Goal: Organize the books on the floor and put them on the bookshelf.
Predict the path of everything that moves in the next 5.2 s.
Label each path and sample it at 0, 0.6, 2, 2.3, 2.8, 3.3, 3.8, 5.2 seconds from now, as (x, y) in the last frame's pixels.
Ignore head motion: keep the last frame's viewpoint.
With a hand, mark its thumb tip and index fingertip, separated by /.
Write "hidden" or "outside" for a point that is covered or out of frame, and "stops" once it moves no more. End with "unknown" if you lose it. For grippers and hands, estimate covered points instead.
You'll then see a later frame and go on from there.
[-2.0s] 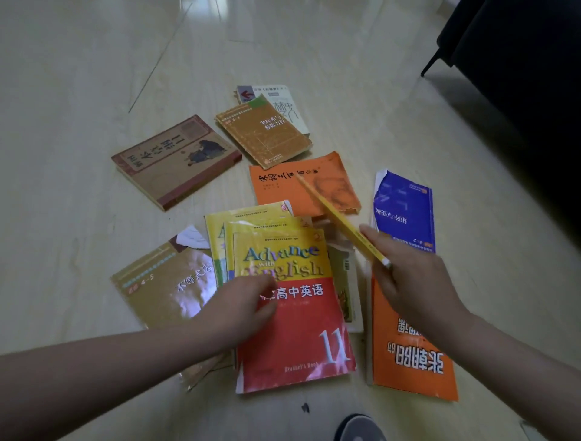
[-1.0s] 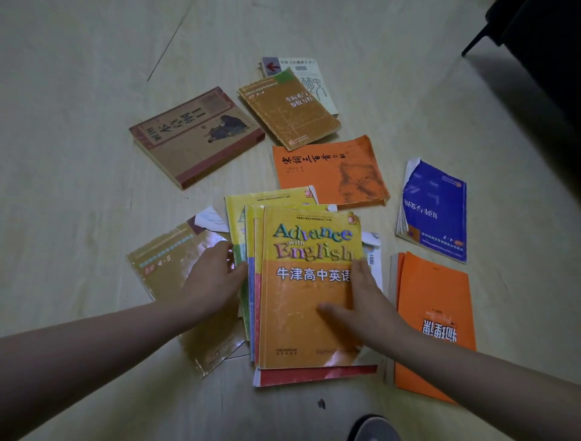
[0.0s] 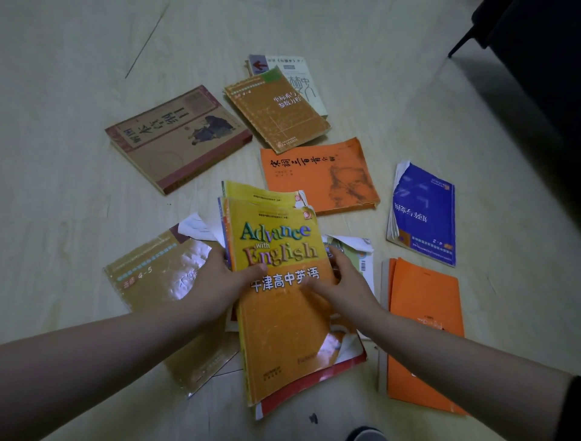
orange and yellow English textbook: (286, 298) (323, 273) outside outside outside outside outside hidden
red and yellow English textbook: (310, 382) (260, 366) outside outside outside outside outside hidden
green and yellow English textbook: (259, 193) (375, 159) outside outside outside outside outside hidden
left hand: (271, 264)/(247, 252) (320, 257)/(311, 221) outside outside outside outside outside unknown
right hand: (304, 276)/(318, 244) (358, 263)/(354, 252) outside outside outside outside outside unknown

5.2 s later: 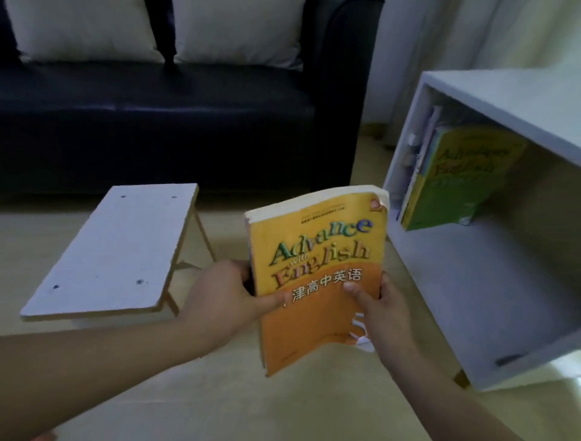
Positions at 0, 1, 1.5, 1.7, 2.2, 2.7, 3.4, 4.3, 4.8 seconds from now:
orange and yellow English textbook: (318, 277) (437, 230) (453, 217) (465, 215) (482, 212) (479, 212) (487, 203) (480, 189) (482, 187)
left hand: (292, 294)/(279, 288) (417, 234)/(397, 230) (430, 219)/(406, 220) (441, 213)/(415, 212) (432, 224)/(425, 213) (422, 219)/(424, 211) (437, 206)/(436, 199) (438, 195)/(429, 190) (437, 195)/(429, 195)
right hand: (347, 282)/(353, 273) (447, 236)/(461, 239) (461, 221)/(468, 227) (470, 224)/(478, 231) (475, 226)/(488, 219) (429, 262)/(447, 262) (434, 243)/(481, 238) (432, 235)/(480, 224) (435, 236)/(479, 222)

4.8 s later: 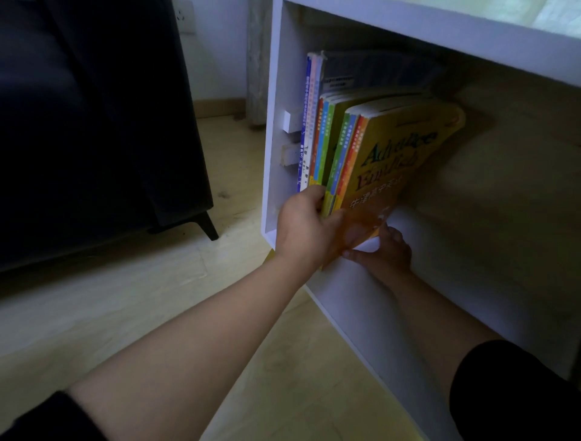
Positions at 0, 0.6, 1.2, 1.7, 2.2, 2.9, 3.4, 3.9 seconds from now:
left hand: (342, 209)/(331, 211) (339, 204)/(321, 224) (339, 221)/(320, 240) (328, 239)/(313, 248) (287, 258)/(288, 255) unknown
right hand: (343, 249)/(382, 215) (341, 247)/(380, 212) (342, 246)/(380, 212) (345, 246)/(378, 221) (346, 255)/(350, 250) outside unknown

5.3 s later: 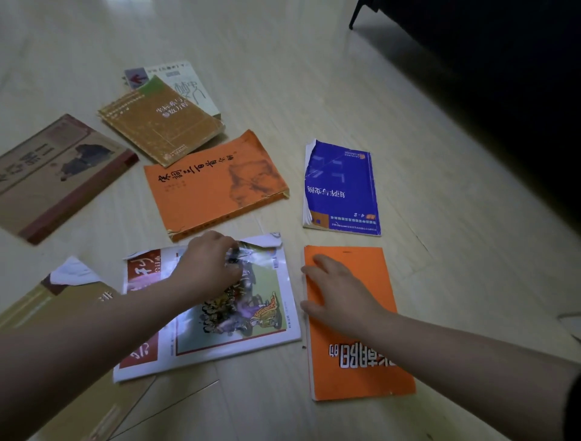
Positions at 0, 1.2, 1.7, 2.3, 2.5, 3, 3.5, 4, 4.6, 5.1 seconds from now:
orange physics book with white title: (357, 323) (405, 317) (402, 321) stops
illustrated magazine with red title band: (207, 307) (240, 296) (241, 295) (248, 315) (252, 319) (252, 322) (181, 394) stops
blue math textbook: (341, 188) (341, 188) (341, 188) (340, 190) (339, 191) (336, 184) (289, 216) (288, 277) (300, 280) (266, 321)
olive math textbook with torn corners: (64, 350) (64, 350) (64, 350) (64, 350) (64, 350) (64, 350) (89, 346) (94, 338) (96, 334) (100, 336)
left hand: (241, 265)/(238, 245) (288, 299)/(287, 244) (266, 267)/(262, 239) (262, 313)/(254, 247) (263, 317)/(258, 251) (259, 310)/(251, 250) (169, 352)/(143, 302) (145, 419)/(124, 341) (151, 397)/(122, 320) (147, 396)/(124, 316)
right hand: (300, 297)/(300, 259) (361, 280)/(381, 246) (332, 239)/(345, 211) (341, 238)/(347, 221) (343, 241)/(345, 218) (350, 219)/(355, 225) (303, 233)/(315, 235) (292, 288)/(265, 225) (263, 258)/(277, 236) (249, 272)/(262, 268)

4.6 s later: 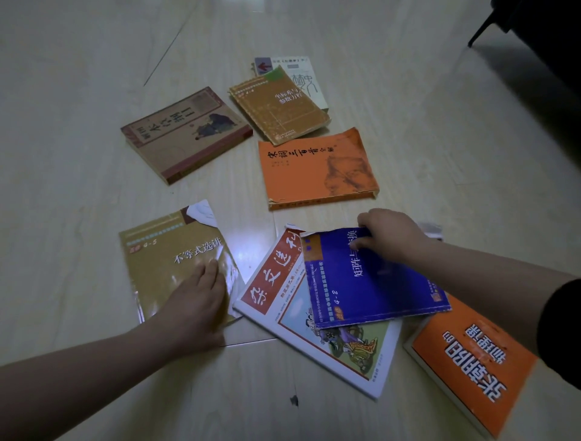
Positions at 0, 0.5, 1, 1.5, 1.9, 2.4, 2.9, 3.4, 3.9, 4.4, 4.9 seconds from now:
blue math textbook: (372, 275) (332, 302) (332, 302) (339, 302) (378, 325) stops
olive math textbook with torn corners: (180, 271) (181, 274) (153, 251) (237, 232) (296, 278) (299, 284) stops
brown math textbook with green corner: (279, 105) (279, 105) (279, 105) (279, 105) (279, 105) (279, 105) (279, 105) (279, 105) (281, 103) (292, 107) (319, 194)
left hand: (235, 328)/(223, 261) (232, 326)/(226, 258) (189, 295)/(189, 268) (281, 250)/(271, 262) (379, 278)/(368, 280) (332, 186)/(328, 184) (301, 170)/(298, 159) (289, 153)/(280, 122) (282, 143)/(283, 140) (287, 120)/(292, 116) (318, 234)/(321, 230)
right hand: (347, 244)/(362, 229) (332, 253)/(341, 254) (331, 264)/(340, 252) (353, 270)/(353, 253) (395, 249)/(396, 236) (399, 190)/(395, 187) (346, 199)/(339, 188) (344, 192)/(341, 194) (341, 193)/(340, 192) (342, 195)/(340, 188) (358, 195)/(351, 191)

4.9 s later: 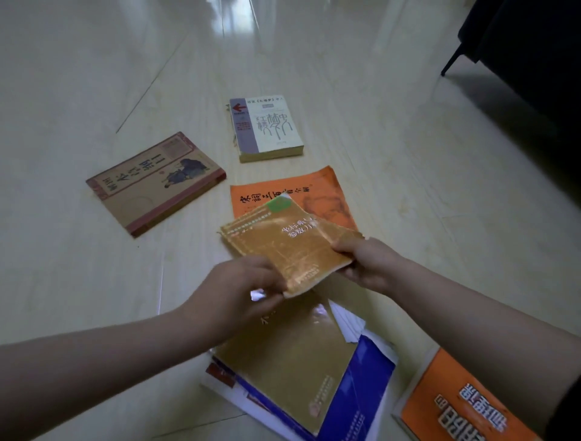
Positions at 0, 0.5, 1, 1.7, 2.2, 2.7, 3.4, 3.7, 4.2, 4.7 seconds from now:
blue math textbook: (359, 391) (359, 391) (359, 391) (319, 438) outside outside (298, 396) (439, 186) (449, 159) (430, 199)
olive math textbook with torn corners: (289, 355) (289, 355) (206, 304) (230, 322) (235, 320) (238, 333) (326, 226) (364, 179) (413, 164) (420, 201)
brown math textbook with green corner: (290, 244) (292, 348) (281, 344) (304, 356) (307, 371) (315, 385) (354, 333) (377, 268) (412, 235) (407, 253)
left hand: (283, 300)/(287, 294) (217, 315)/(200, 309) (222, 337)/(208, 320) (233, 352)/(227, 345) (231, 359)/(239, 358) (243, 357)/(239, 341) (321, 316)/(323, 321) (362, 258)/(346, 235) (387, 232)/(393, 226) (388, 241)/(381, 218)
right hand: (331, 244)/(325, 238) (345, 335)/(341, 327) (328, 332)/(340, 306) (337, 342)/(353, 319) (343, 357)/(356, 323) (349, 367)/(359, 346) (397, 341)/(385, 320) (417, 303)/(422, 282) (449, 263)/(457, 267) (438, 276)/(450, 267)

